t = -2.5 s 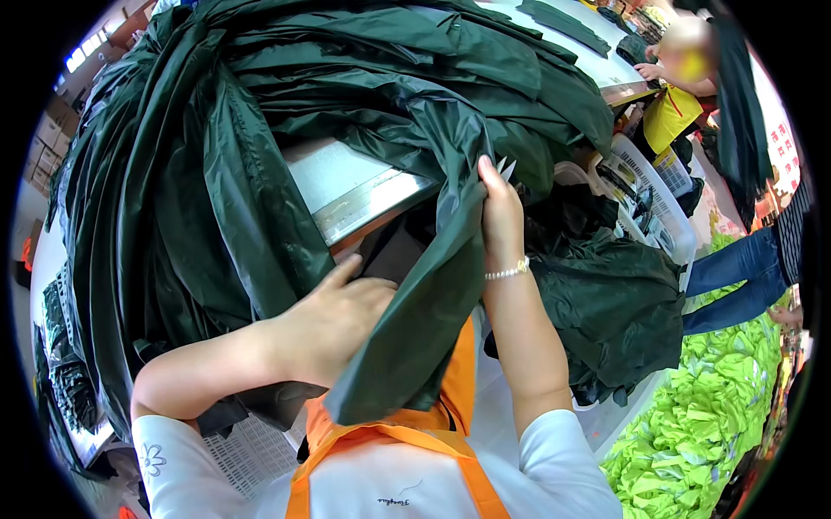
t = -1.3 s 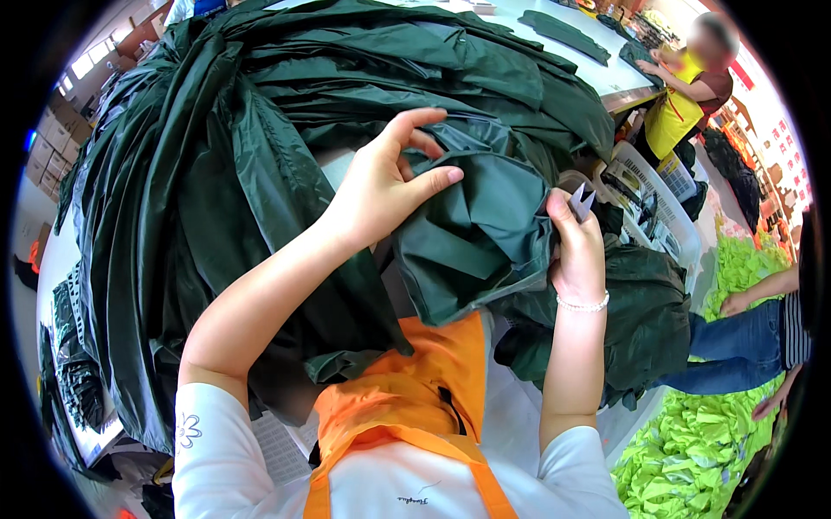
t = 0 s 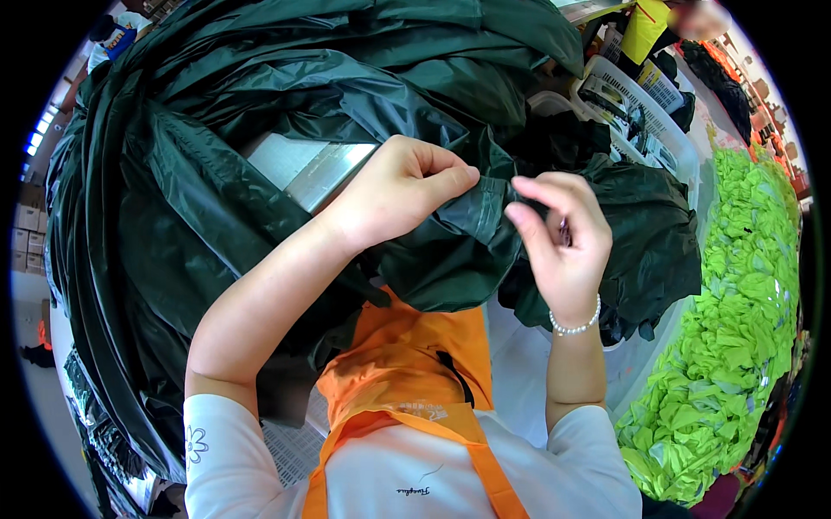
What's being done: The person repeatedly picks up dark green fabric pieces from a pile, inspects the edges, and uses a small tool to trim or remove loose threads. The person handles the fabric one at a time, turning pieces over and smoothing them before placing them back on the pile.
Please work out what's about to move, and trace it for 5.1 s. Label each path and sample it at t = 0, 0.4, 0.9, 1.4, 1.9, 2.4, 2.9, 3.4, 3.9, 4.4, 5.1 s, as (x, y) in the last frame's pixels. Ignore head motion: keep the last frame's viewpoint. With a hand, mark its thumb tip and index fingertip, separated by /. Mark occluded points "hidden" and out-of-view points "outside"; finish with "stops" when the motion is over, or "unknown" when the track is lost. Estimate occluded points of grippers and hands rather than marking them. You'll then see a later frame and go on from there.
small thread snips: (565, 231) (541, 224) (535, 229) (559, 228) (531, 247) (549, 238) (534, 234) (517, 228) (526, 221) (520, 194) (481, 198)
dark green fabric piece: (448, 221) (457, 202) (458, 206) (465, 208) (462, 199) (463, 207) (463, 167) (459, 165) (453, 200) (448, 216) (437, 227)
left hand: (470, 177)/(468, 188) (485, 210)/(470, 222) (477, 235)/(480, 200) (468, 240)/(463, 212) (469, 212)/(464, 204) (486, 233)/(494, 210) (478, 205)/(481, 191) (485, 207)/(486, 198) (483, 221)/(484, 145) (455, 175)/(461, 179) (457, 179)/(468, 188)
right hand: (514, 209)/(523, 180) (484, 236)/(496, 227) (497, 220)/(500, 221) (517, 222)/(524, 225) (495, 235)/(507, 227) (509, 240)/(517, 215) (512, 240)/(533, 213) (509, 232)/(521, 218) (489, 213)/(498, 208) (506, 202)/(526, 173) (488, 210)/(492, 194)

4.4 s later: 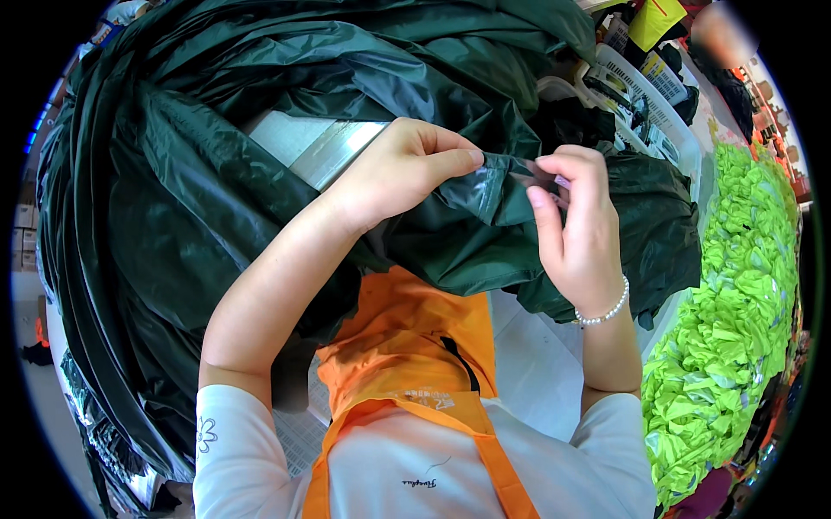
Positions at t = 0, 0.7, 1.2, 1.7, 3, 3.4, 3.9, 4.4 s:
small thread snips: (544, 182) (502, 184) (560, 170) hidden hidden (522, 291) (511, 289) (499, 287)
dark green fabric piece: (467, 201) (455, 212) (452, 181) (249, 212) (235, 242) stops
dark green fabric piece: hidden hidden hidden (368, 97) (403, 212) (404, 190) (394, 217) (392, 193)
left hand: (475, 158)/(478, 163) (478, 163)/(486, 172) (468, 270)/(453, 276) (376, 402)/(374, 389) (457, 366)/(438, 314) (418, 265)/(426, 243) (377, 261)/(381, 260) (418, 233)/(412, 251)
right hand: (528, 188)/(551, 160) (508, 196)/(515, 180) (536, 183)/(554, 141) (305, 276)/(286, 207) (441, 216)/(468, 231) (459, 282)/(479, 252) (486, 248)/(486, 264) (454, 262)/(457, 242)

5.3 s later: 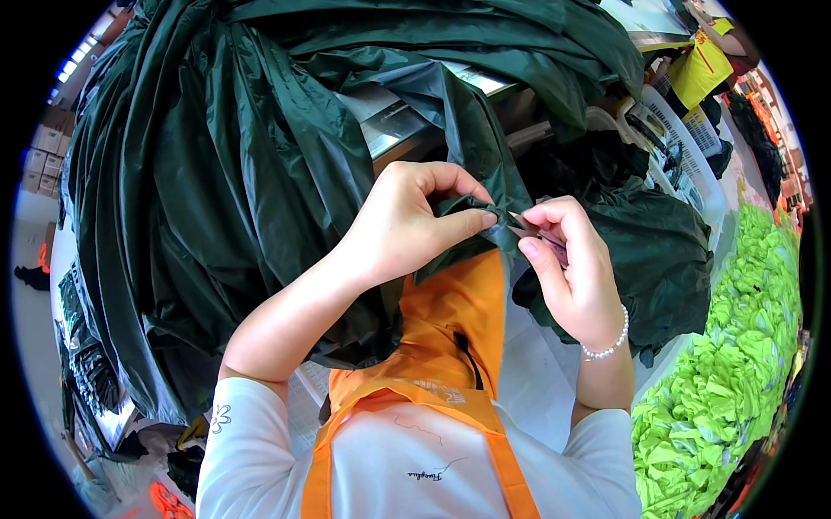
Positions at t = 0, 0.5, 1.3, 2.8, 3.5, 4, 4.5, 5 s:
small thread snips: (536, 232) (526, 225) (526, 226) (524, 203) hidden hidden (505, 196) (519, 204)
dark green fabric piece: (478, 149) (476, 143) (478, 143) (468, 171) (311, 281) (322, 277) (346, 169) (346, 169)
dark green fabric piece: hidden hidden hidden hidden (433, 39) (433, 31) (383, 121) (428, 187)
left hand: (481, 222)/(475, 209) (485, 228)/(476, 215) (482, 226)/(475, 216) (452, 296)/(445, 298) (339, 203)/(320, 204) (351, 196)/(331, 194) (346, 206)/(394, 152) (353, 182)/(388, 117)
right hand: (522, 240)/(535, 223) (508, 229)/(522, 214) (501, 230)/(516, 212) (508, 217)/(521, 190) (456, 184)/(447, 185) (540, 63)/(547, 64) (484, 205)/(501, 166) (498, 226)/(505, 244)

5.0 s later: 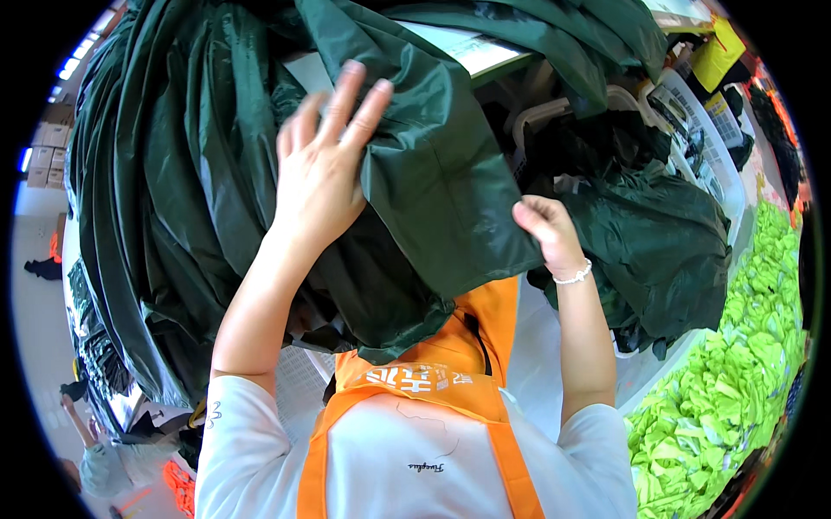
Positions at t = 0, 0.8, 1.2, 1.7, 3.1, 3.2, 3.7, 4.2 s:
small thread snips: (533, 182) (566, 204) (585, 209) (522, 252) (505, 207) stops
dark green fabric piece: (435, 162) (457, 125) (447, 129) (435, 120) (423, 110) stops
left hand: (352, 158)/(386, 87) (472, 206)/(479, 196) (448, 206)/(450, 206) (457, 201)/(463, 209) (463, 208)/(466, 190) (464, 206)/(469, 189) (461, 210)/(463, 196) (462, 216)/(461, 200)
right hand: (511, 206)/(517, 225) (591, 164)/(549, 145) (545, 196)/(547, 193) (497, 220)/(489, 208) (478, 212)/(491, 198) (477, 213)/(492, 199) (477, 218)/(493, 202) (479, 219)/(494, 199)

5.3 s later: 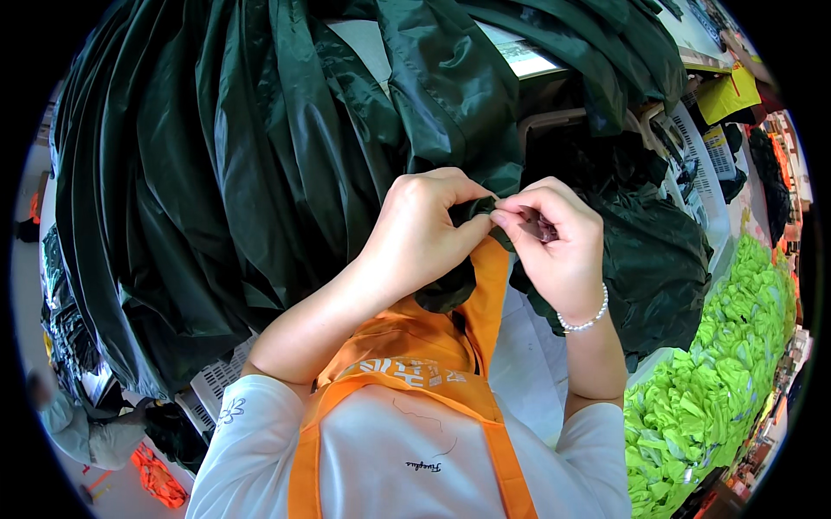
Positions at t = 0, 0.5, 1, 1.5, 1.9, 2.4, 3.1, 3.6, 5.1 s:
small thread snips: (538, 226) (610, 231) (570, 260) (567, 242) (530, 254) (530, 250) (513, 261) hidden (717, 173)
dark green fabric piece: (457, 104) (459, 110) (466, 121) (469, 123) (469, 125) (463, 125) (459, 125) (397, 138) (193, 300)
left hand: (484, 221)/(483, 198) (468, 217)/(478, 195) (449, 241)/(446, 231) (457, 252)/(458, 243) (455, 257)/(455, 249) (451, 260)/(456, 249) (455, 265)/(460, 253) (427, 371)/(421, 358) (165, 197)/(148, 203)
right hand: (495, 218)/(510, 205) (574, 217)/(584, 189) (553, 240)/(548, 226) (550, 248)/(565, 232) (512, 258)/(524, 247) (508, 257)/(525, 241) (496, 268)/(514, 252) (428, 222)/(442, 153) (686, 124)/(705, 146)

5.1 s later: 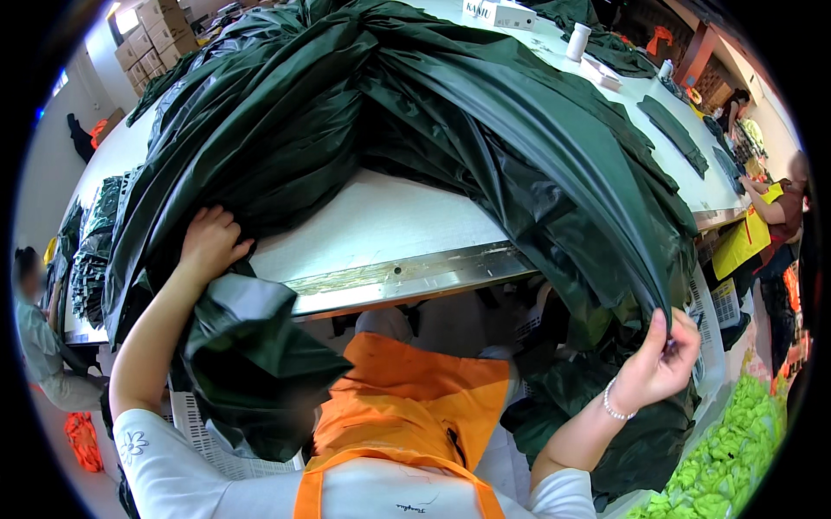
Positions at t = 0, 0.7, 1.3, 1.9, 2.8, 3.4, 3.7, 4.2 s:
small thread snips: (671, 345) (605, 346) (546, 343) (449, 400) (539, 369) (530, 339) (551, 322) (509, 347)
dark green fabric piece: (253, 344) (377, 415) (377, 415) (377, 415) (377, 415) (377, 415) (377, 415) hidden
dark green fabric piece: (571, 149) (471, 243) (456, 250) (466, 263) (436, 267) (446, 261) (439, 253) (430, 257)
left hand: (247, 245)/(231, 240) (444, 312)/(425, 296) (391, 272)/(413, 270) (431, 376)/(424, 366) (382, 358)/(406, 322) (407, 360)/(421, 333) (391, 360)/(400, 333) (467, 319)/(474, 315)
right hand: (655, 311)/(665, 326) (438, 366)/(444, 356) (528, 321)/(535, 309) (449, 366)/(448, 360) (524, 345)/(521, 346) (516, 324)/(520, 303) (526, 301)/(532, 292) (502, 322)/(495, 332)

